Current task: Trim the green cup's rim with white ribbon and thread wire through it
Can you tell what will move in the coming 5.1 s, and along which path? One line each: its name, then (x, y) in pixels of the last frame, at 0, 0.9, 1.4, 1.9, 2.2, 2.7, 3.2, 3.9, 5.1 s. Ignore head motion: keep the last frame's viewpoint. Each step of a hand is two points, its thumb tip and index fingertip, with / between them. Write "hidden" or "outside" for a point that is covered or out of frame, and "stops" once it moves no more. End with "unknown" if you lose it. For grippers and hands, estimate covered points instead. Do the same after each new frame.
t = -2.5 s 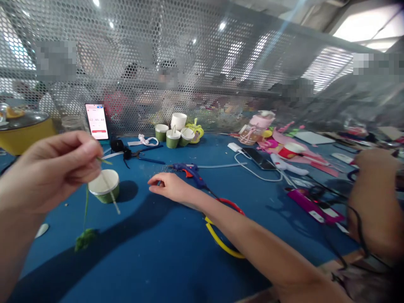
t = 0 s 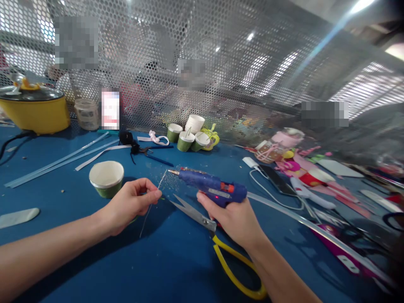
blue hot glue gun: (211, 185) (210, 185) (210, 187) (208, 189) (208, 188) (206, 190) (208, 188) (218, 177) (207, 197)
thin white wire: (152, 203) (152, 203) (152, 203) (152, 203) (151, 203) (151, 204) (152, 203) (153, 205) (161, 226)
left hand: (167, 191)/(154, 196) (167, 192)/(154, 198) (166, 192)/(155, 197) (166, 193)/(154, 197) (166, 193)/(154, 197) (167, 193)/(154, 197) (168, 192)/(154, 197) (168, 188)/(156, 195) (176, 213)/(162, 215)
right hand: (199, 194)/(207, 206) (200, 199)/(194, 196) (201, 199)/(196, 199) (201, 200)/(189, 195) (206, 202)/(193, 196) (208, 201)/(192, 198) (201, 200)/(194, 197) (203, 187)/(206, 199) (165, 204)/(163, 200)

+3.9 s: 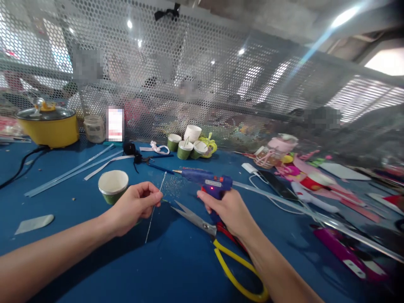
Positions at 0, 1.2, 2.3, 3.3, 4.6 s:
blue hot glue gun: (208, 180) (199, 196) stops
thin white wire: (155, 207) (161, 224) (168, 212) (168, 217) (167, 219)
left hand: (166, 192)/(157, 198) (173, 211)/(162, 215) (161, 209)/(164, 211) (162, 213)/(162, 216) (162, 213)/(160, 218)
right hand: (198, 190)/(202, 202) (164, 205)/(162, 202) (172, 214)/(172, 213) (172, 214)/(175, 223) (169, 219)/(171, 224)

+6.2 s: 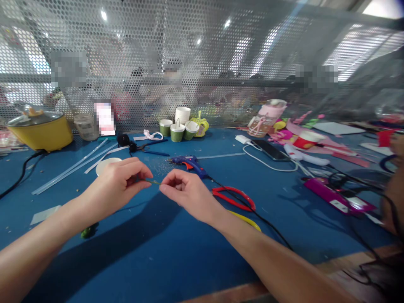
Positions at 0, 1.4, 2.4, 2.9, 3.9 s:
thin white wire: (157, 183) (157, 185) (157, 183) (157, 192) (158, 190)
left hand: (150, 181)/(150, 181) (144, 175)/(146, 182) (146, 179)/(148, 187) (149, 182)/(149, 191) (151, 184)/(152, 189)
right hand: (160, 187)/(164, 190) (163, 188)/(163, 193) (162, 186)/(165, 191) (163, 193)/(162, 199) (165, 192)/(164, 199)

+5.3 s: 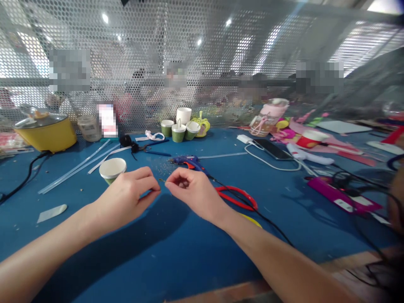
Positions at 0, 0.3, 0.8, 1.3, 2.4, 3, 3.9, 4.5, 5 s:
thin white wire: (163, 185) (157, 197) (163, 188) (163, 186) (163, 192) (164, 188) (166, 187) (165, 187) (161, 193)
green yarn bundle: hidden (110, 222) (111, 221) (112, 221) hidden hidden hidden (125, 220) (144, 206)
right hand: (168, 185)/(168, 189) (165, 199)/(165, 205) (168, 188)/(168, 193) (164, 187)/(169, 189) (170, 194)/(168, 200) (168, 187)/(170, 191) (170, 187)/(170, 191) (168, 186)/(170, 189) (166, 196)/(167, 201)

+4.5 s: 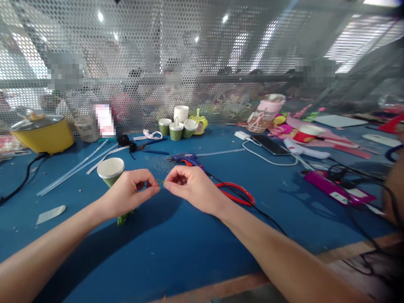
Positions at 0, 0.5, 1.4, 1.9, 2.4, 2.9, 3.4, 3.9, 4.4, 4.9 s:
green yarn bundle: (123, 218) (141, 204) (128, 205) (131, 203) (133, 200) (134, 212) (132, 206) (130, 199) (133, 199) (136, 199)
left hand: (158, 188)/(155, 193) (155, 184)/(153, 189) (156, 181)/(153, 186) (158, 184)/(160, 190) (158, 182)/(154, 187) (157, 183)/(158, 189) (162, 184)/(156, 190) (154, 180)/(151, 184) (163, 184)/(160, 189) (155, 180)/(154, 183)
right hand: (165, 184)/(167, 187) (163, 193)/(164, 198) (163, 187)/(161, 188) (168, 186)/(164, 192) (163, 182)/(163, 183) (166, 189)/(163, 195) (164, 180)/(165, 181) (162, 188)/(161, 192) (166, 179)/(167, 177) (163, 188)/(160, 187)

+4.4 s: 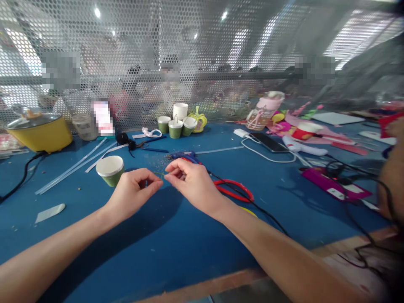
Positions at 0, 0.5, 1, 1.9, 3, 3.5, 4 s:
thin white wire: (163, 176) (158, 183) (163, 176) (159, 183) (157, 172) (152, 240) (148, 231)
green yarn bundle: (132, 197) (136, 197) (134, 197) (132, 199) (141, 204) (134, 216) (135, 218)
left hand: (163, 182)/(160, 187) (154, 177)/(154, 180) (162, 182)/(157, 187) (159, 184)/(155, 188) (161, 171)/(155, 178) (166, 194)/(162, 198) (162, 191)/(156, 197)
right hand: (166, 176)/(167, 174) (162, 186)/(160, 184) (164, 176)/(166, 173) (161, 182)/(165, 176) (161, 178)/(161, 167) (157, 181)/(159, 187) (166, 166)/(156, 180)

